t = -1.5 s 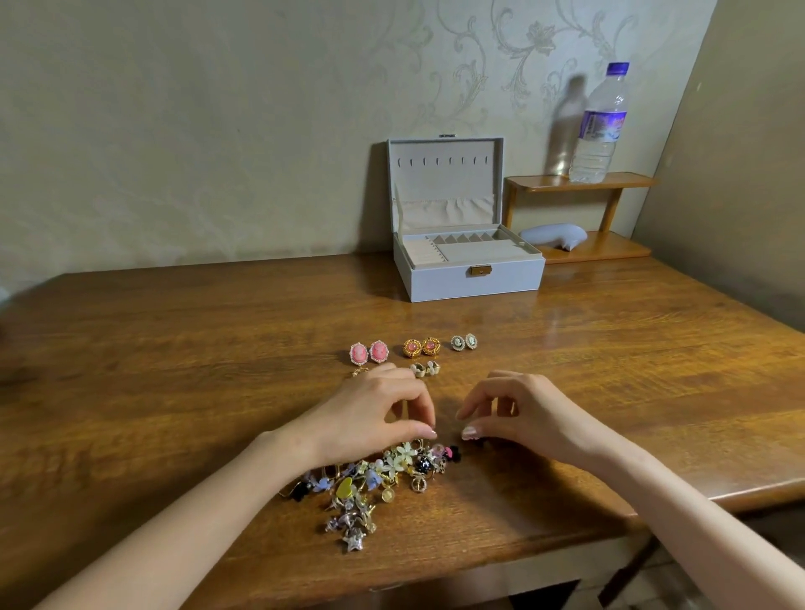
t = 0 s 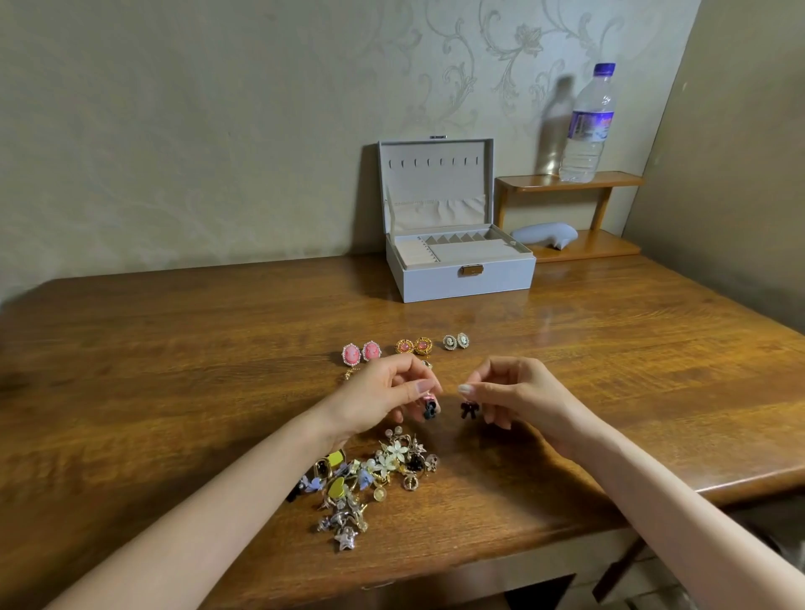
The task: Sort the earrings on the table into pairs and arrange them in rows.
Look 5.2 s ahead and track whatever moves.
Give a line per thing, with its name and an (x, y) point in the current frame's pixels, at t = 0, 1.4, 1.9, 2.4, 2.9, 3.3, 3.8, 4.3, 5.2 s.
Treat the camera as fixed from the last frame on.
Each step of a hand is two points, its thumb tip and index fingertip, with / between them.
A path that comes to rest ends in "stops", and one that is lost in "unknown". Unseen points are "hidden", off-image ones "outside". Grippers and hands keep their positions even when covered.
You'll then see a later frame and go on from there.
pink and black bow earring: (430, 406) (451, 414) (452, 414) (453, 402) (453, 402) (453, 407) (455, 408) (458, 410) (457, 373)
pink and black bow earring: (469, 407) (479, 404) (473, 405) (481, 407) (479, 402) (469, 405) (471, 405) (489, 411) (471, 371)
left hand: (432, 384)/(438, 389) (476, 394)/(459, 392) (465, 408)/(462, 393) (444, 378)/(443, 373) (439, 390)/(445, 391) (443, 403)/(463, 396) (448, 402)/(459, 394) (458, 412)/(467, 400) (455, 362)/(460, 351)
right hand: (457, 392)/(467, 397) (471, 382)/(470, 380) (466, 403)/(465, 397) (470, 398)/(478, 393) (476, 395)/(470, 377) (478, 390)/(473, 372) (475, 413)/(479, 397) (504, 403)/(493, 404) (479, 371)/(468, 357)

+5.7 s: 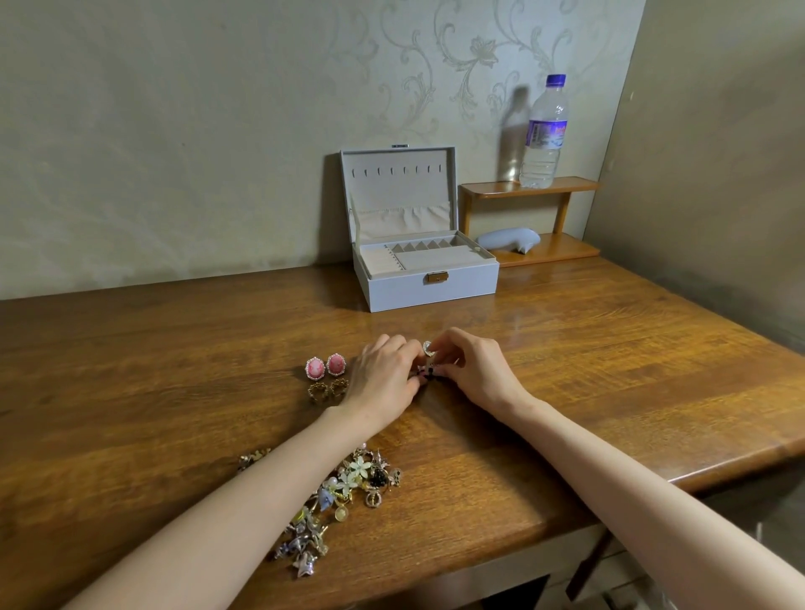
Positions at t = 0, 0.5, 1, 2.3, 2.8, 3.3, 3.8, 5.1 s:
white flower earring with pearls: (359, 462) (359, 462) (359, 462) (359, 462) (364, 445) (410, 444) hidden hidden
blue flower dangle earring: (270, 507) (270, 507) (270, 507) (270, 507) (270, 507) (270, 507) (252, 509) (225, 487)
left hand: (420, 369)/(422, 350) (366, 384)/(370, 362) (296, 434)/(303, 431) (290, 486)/(283, 477) (309, 496)/(319, 476) (295, 471)/(310, 458) (241, 508)/(244, 473) (224, 491)/(238, 470)
right hand: (440, 370)/(432, 352) (438, 385)/(431, 363) (368, 432)/(355, 426) (371, 436)/(366, 430) (366, 444)/(372, 432) (410, 435)/(408, 428) (309, 447)/(310, 441) (283, 436)/(282, 435)

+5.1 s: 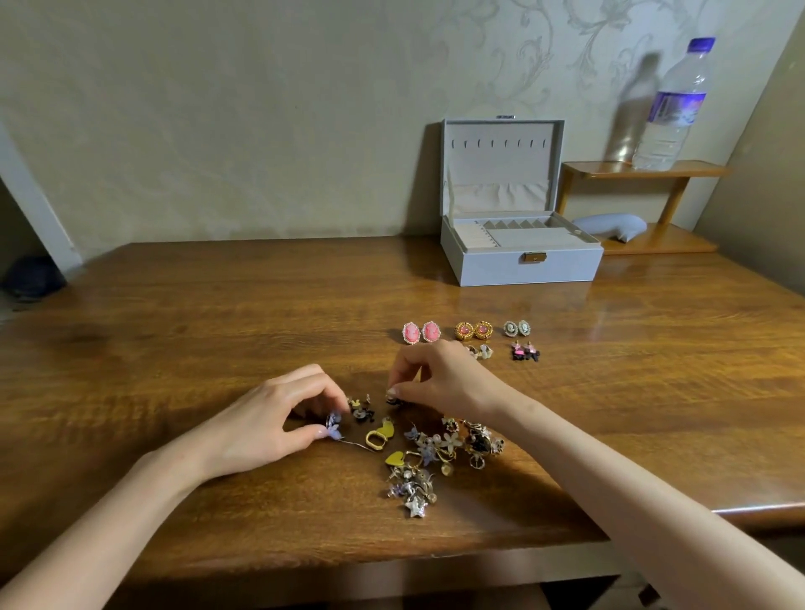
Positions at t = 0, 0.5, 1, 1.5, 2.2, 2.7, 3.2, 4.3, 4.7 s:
blue flower dangle earring: (332, 428) (322, 425) (324, 422) (319, 428) (353, 380) (391, 365) (404, 359) (389, 343) (376, 359)
blue flower dangle earring: (425, 449) (425, 449) (425, 449) (425, 449) (425, 449) (421, 447) (437, 374) (409, 348) (393, 360)
left hand: (337, 430)/(351, 413) (324, 418)/(338, 398) (310, 415)/(320, 395) (341, 407)/(331, 406) (358, 358)/(362, 350) (396, 342)/(401, 334) (408, 336)/(415, 328) (385, 336)/(388, 316) (376, 348)/(378, 339)
right hand: (389, 390)/(388, 389) (384, 403)/(383, 399) (370, 401)/(369, 388) (402, 397)/(401, 393) (424, 440)/(426, 433) (418, 441)/(416, 430) (444, 369)/(447, 361) (412, 338)/(402, 329) (393, 350)/(387, 345)

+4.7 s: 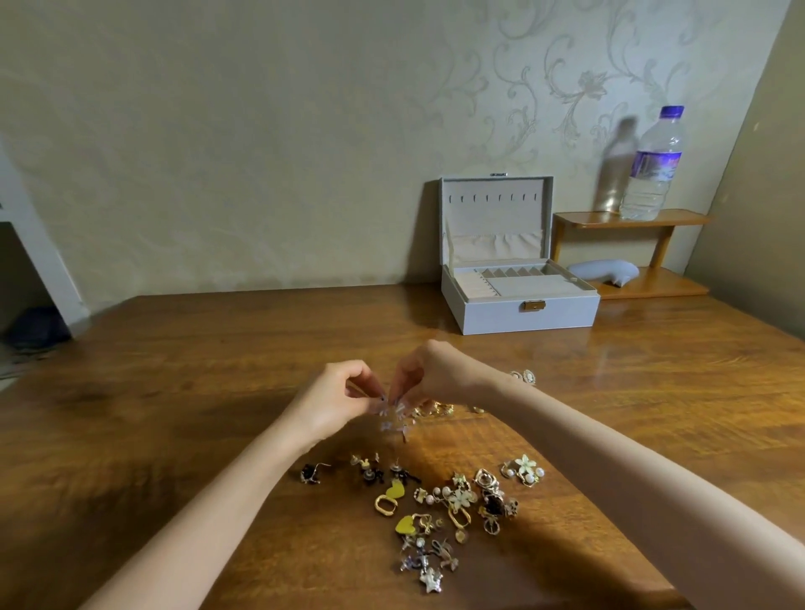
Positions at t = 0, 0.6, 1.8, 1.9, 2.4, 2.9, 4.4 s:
blue flower dangle earring: (385, 416) (377, 403) (380, 390) (380, 389) (372, 396) (370, 397) (369, 406)
blue flower dangle earring: (401, 416) (395, 399) (392, 385) (386, 386) (382, 394) (381, 397) (382, 401)
left hand: (384, 404)/(386, 395) (389, 387)/(376, 372) (361, 410)/(406, 398) (355, 412)/(403, 400) (338, 406)/(372, 414) (327, 425)/(374, 430) (335, 421)/(365, 414)
right hand: (400, 406)/(395, 401) (390, 382)/(386, 380) (434, 373)/(427, 373) (434, 378)/(426, 377) (417, 408)/(399, 407) (396, 422)/(394, 418) (405, 425)/(385, 409)

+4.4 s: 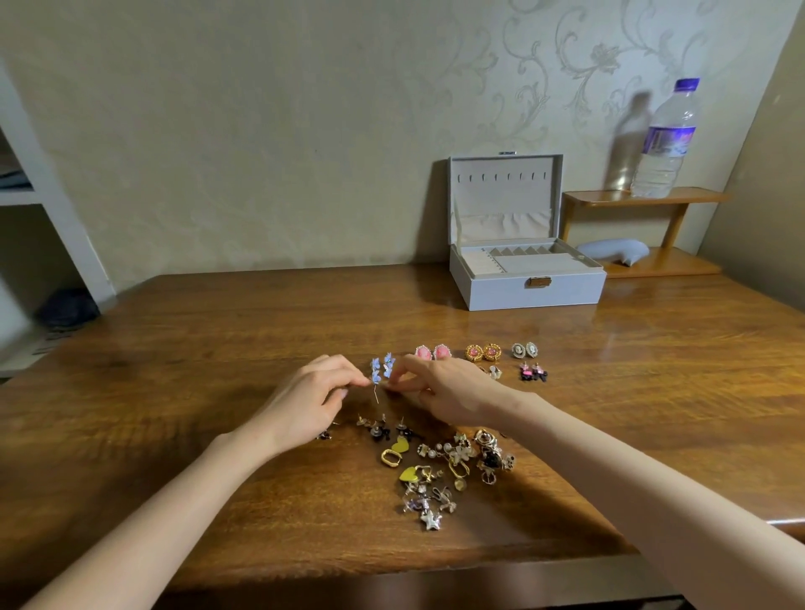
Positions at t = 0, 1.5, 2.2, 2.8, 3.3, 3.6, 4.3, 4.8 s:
small black bow earring: (379, 431) (379, 431) (377, 430) (349, 378) (343, 375) (339, 376) (343, 375) (342, 393)
small black bow earring: (404, 430) (404, 430) (406, 433) (408, 414) (388, 377) (370, 364) (362, 371) (362, 393)
left hand: (345, 384)/(372, 379) (336, 455)/(347, 419) (384, 429)/(378, 420) (350, 366)/(357, 362) (344, 362)/(350, 359) (344, 365)/(349, 360) (345, 369)/(348, 364) (347, 390)/(345, 380)
right hand: (410, 390)/(392, 375) (396, 423)/(389, 417) (401, 438)/(406, 420) (411, 416)/(408, 407) (388, 378)/(381, 372) (369, 359)/(365, 355) (363, 363)/(354, 352) (364, 378)/(343, 353)

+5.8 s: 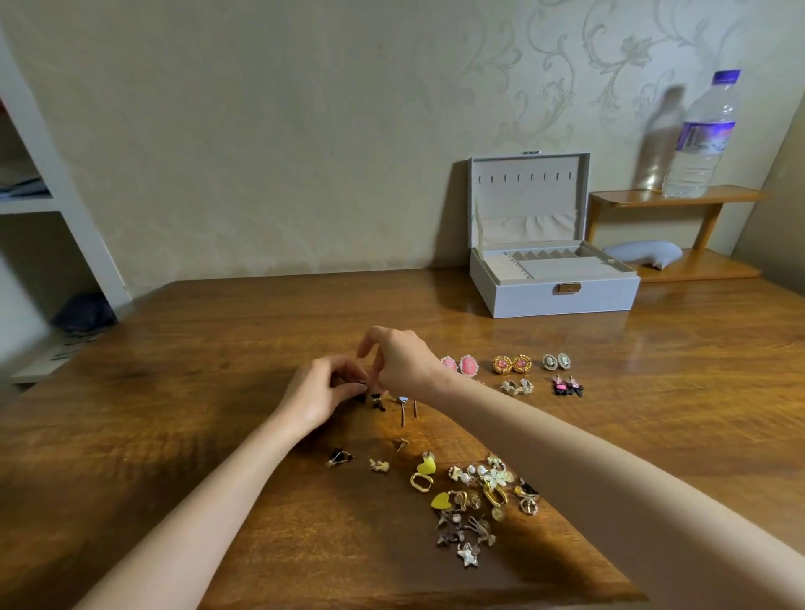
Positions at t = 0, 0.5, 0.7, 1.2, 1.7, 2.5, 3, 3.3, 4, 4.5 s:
black and gold dangle earring: (340, 458) (340, 458) (340, 458) (343, 450) (373, 427) (389, 413) (381, 402) (379, 396) (328, 407) (326, 411)
black and gold dangle earring: (528, 489) (528, 489) (528, 489) (528, 489) (532, 485) (512, 418) (452, 389) (413, 389) (351, 408) (346, 408)
left hand: (365, 383)/(368, 377) (364, 378)/(362, 365) (365, 407)/(360, 398) (353, 447)/(348, 444) (377, 427)/(384, 420) (388, 409)/(391, 400) (380, 394)/(393, 378) (376, 390)/(385, 374) (326, 403)/(335, 390) (339, 406)/(335, 395)
right hand: (373, 381)/(361, 355) (390, 364)/(371, 341) (408, 381)/(392, 360) (487, 398)/(476, 387) (533, 504)/(508, 471) (505, 415)/(508, 406) (446, 379)/(439, 378) (418, 380)/(404, 374) (355, 401)/(343, 392) (350, 399)/(342, 390)

